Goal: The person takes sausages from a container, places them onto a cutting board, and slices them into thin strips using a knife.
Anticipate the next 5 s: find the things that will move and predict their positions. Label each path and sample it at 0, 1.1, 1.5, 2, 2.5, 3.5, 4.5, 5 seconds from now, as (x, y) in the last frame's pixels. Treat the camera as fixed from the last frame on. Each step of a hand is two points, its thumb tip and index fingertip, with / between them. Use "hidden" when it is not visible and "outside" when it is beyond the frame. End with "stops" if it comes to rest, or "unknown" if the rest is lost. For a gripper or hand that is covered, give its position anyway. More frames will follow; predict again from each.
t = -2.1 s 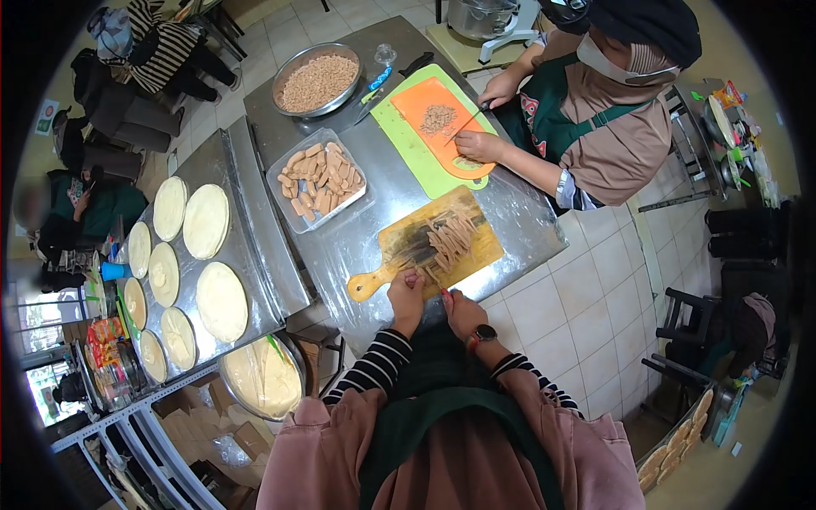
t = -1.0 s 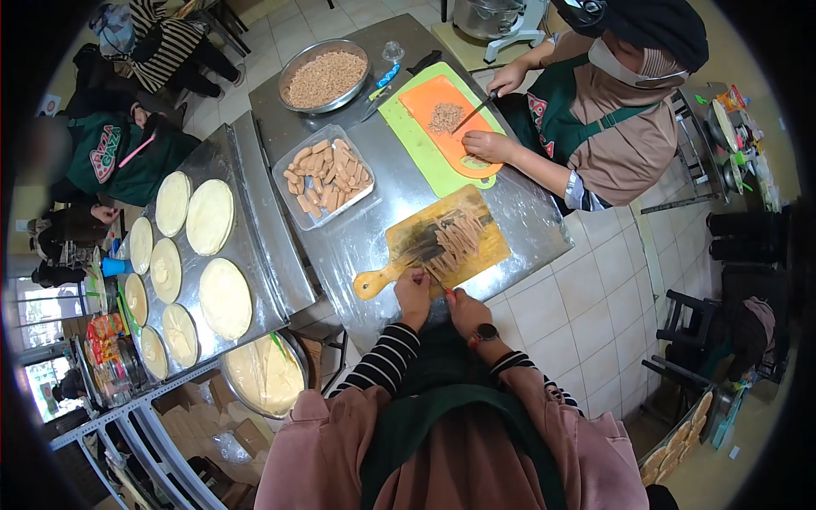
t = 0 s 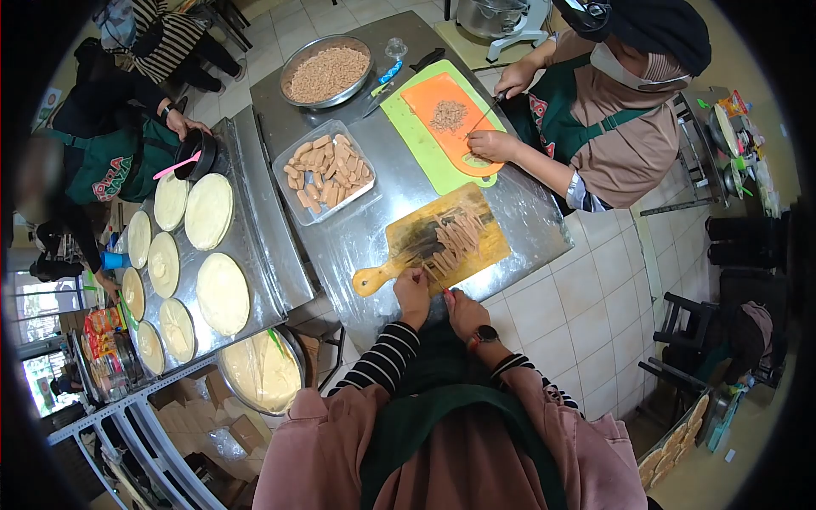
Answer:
red-handled knife: (441, 287) (471, 260) (481, 263) (480, 261) (451, 277) (448, 284) stops
sausage piece: (422, 274) (447, 248) hidden hidden hidden hidden hidden hidden
sausage piece: hidden hidden hidden (297, 177) (429, 270) (433, 276) stops
left hand: (423, 271)/(421, 270) (439, 243)/(434, 241) (323, 182)/(321, 178) (303, 173)/(301, 176) (433, 272)/(423, 263) (438, 271)/(433, 271) stops
right hand: (450, 295)/(458, 301) (479, 269)/(485, 278) (489, 277)/(492, 283) (489, 274)/(492, 280) (459, 286)/(463, 292) (458, 299)/(464, 303) (461, 299)/(470, 301) (456, 300)/(464, 303)

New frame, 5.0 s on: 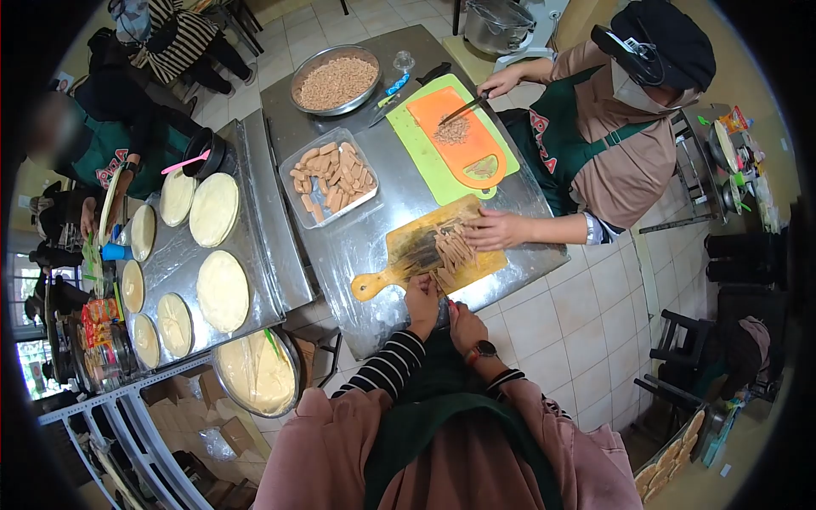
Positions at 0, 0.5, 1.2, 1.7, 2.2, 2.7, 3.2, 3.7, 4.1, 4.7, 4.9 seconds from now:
red-handled knife: (446, 297) (443, 293) (445, 295) (444, 295) (442, 292) (444, 295) (444, 296) (450, 305) (459, 312) (479, 299) (476, 297)
sausage piece: (432, 286) (432, 285) (431, 287) (431, 287) (431, 286) (431, 285) (431, 286) (431, 283) (427, 282) (442, 265) (437, 282)
left hand: (433, 280)/(431, 278) (432, 281)/(429, 279) (431, 280)/(430, 283) (431, 281)/(429, 283) (431, 281)/(429, 282) (431, 281)/(429, 282) (431, 281)/(429, 282) (437, 281)/(430, 278) (434, 282)/(426, 280) (446, 278)/(448, 275) (446, 258)/(448, 254)
right hand: (452, 308)/(460, 312) (448, 301)/(455, 307) (452, 306)/(461, 312) (450, 307)/(457, 312) (448, 301)/(454, 306) (451, 304)/(457, 310) (451, 307)/(459, 312) (460, 318)/(468, 324) (467, 325)/(475, 331) (485, 313)/(487, 320) (482, 312)/(484, 319)

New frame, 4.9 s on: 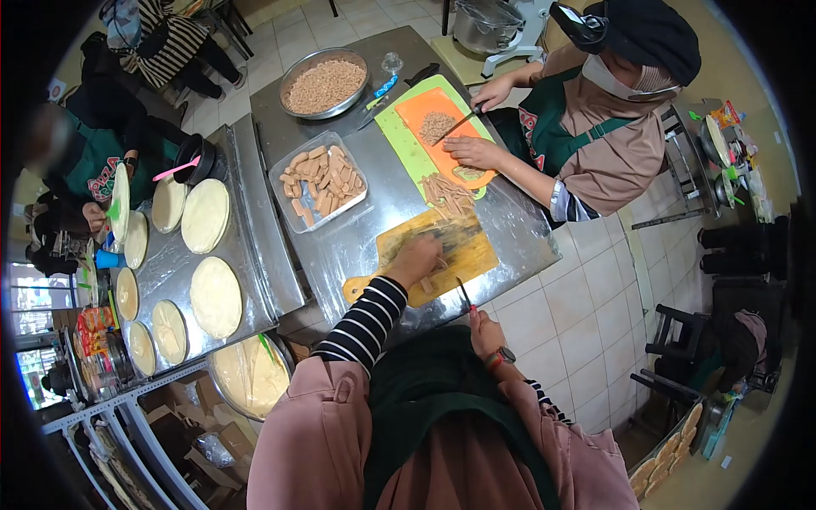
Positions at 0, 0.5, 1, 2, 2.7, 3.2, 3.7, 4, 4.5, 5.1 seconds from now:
red-handled knife: (467, 297) (445, 292) (453, 290) (454, 288) (450, 288) (460, 282) (475, 247) (460, 259) (459, 269) (446, 275)
sausage piece: (427, 283) (428, 280) (438, 277) (439, 278) (437, 276) (442, 275) (463, 238) stops
left hand: (436, 259)/(438, 254) (431, 284)/(428, 282) (445, 275)/(438, 277) (440, 276)/(437, 278) (439, 277)/(436, 278) (446, 280)/(445, 282) (454, 240)/(452, 236) (422, 252)/(425, 240) (422, 258)/(419, 252) (426, 270)/(420, 252)
right hand: (473, 312)/(476, 319) (453, 304)/(459, 308) (461, 305)/(469, 311) (461, 302)/(469, 306) (456, 298)/(462, 304) (471, 294)/(482, 294) (483, 252)/(492, 262) (469, 268)/(477, 280) (466, 278)/(472, 288) (454, 283)/(464, 293)

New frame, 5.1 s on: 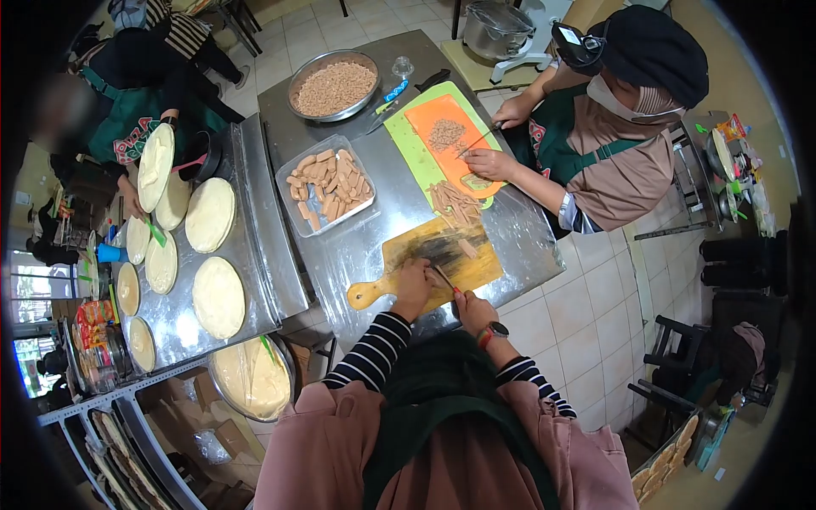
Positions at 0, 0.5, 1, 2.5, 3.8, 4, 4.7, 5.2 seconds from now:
red-handled knife: (450, 284) (453, 294) (453, 294) (446, 290) (447, 297) (453, 295) (473, 251) (489, 274)
sausage piece: (430, 274) (435, 277) (436, 277) (437, 277) (437, 276) (438, 274) (458, 245) (461, 242)
left hand: (431, 279)/(426, 261) (436, 282)/(433, 278) (437, 278)/(434, 273) (438, 277)/(435, 274) (434, 276)/(431, 277) (435, 276)/(432, 278) (463, 246)/(447, 234) (395, 196)/(392, 195)
right hand: (458, 293)/(467, 303) (460, 305)/(464, 309) (458, 306)/(463, 310) (450, 298)/(458, 306) (451, 307)/(459, 315) (462, 306)/(471, 311) (482, 268)/(496, 265) (496, 293)/(510, 290)

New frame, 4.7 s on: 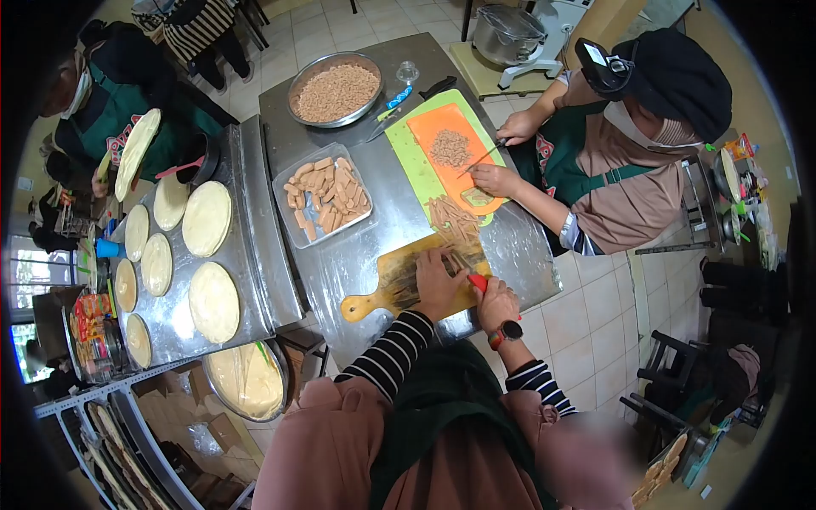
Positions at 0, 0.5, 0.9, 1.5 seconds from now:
red-handled knife: (469, 272) (484, 296) (476, 298) (469, 296)
sausage piece: (310, 231) (310, 231) (301, 215) (299, 219)
left hand: (459, 266)/(443, 253) (391, 214)/(388, 212) (307, 212)/(303, 212) (307, 219)/(303, 213)
right hand: (477, 289)/(492, 287) (490, 315)/(504, 313) (483, 320)/(497, 317) (476, 314)/(490, 311)

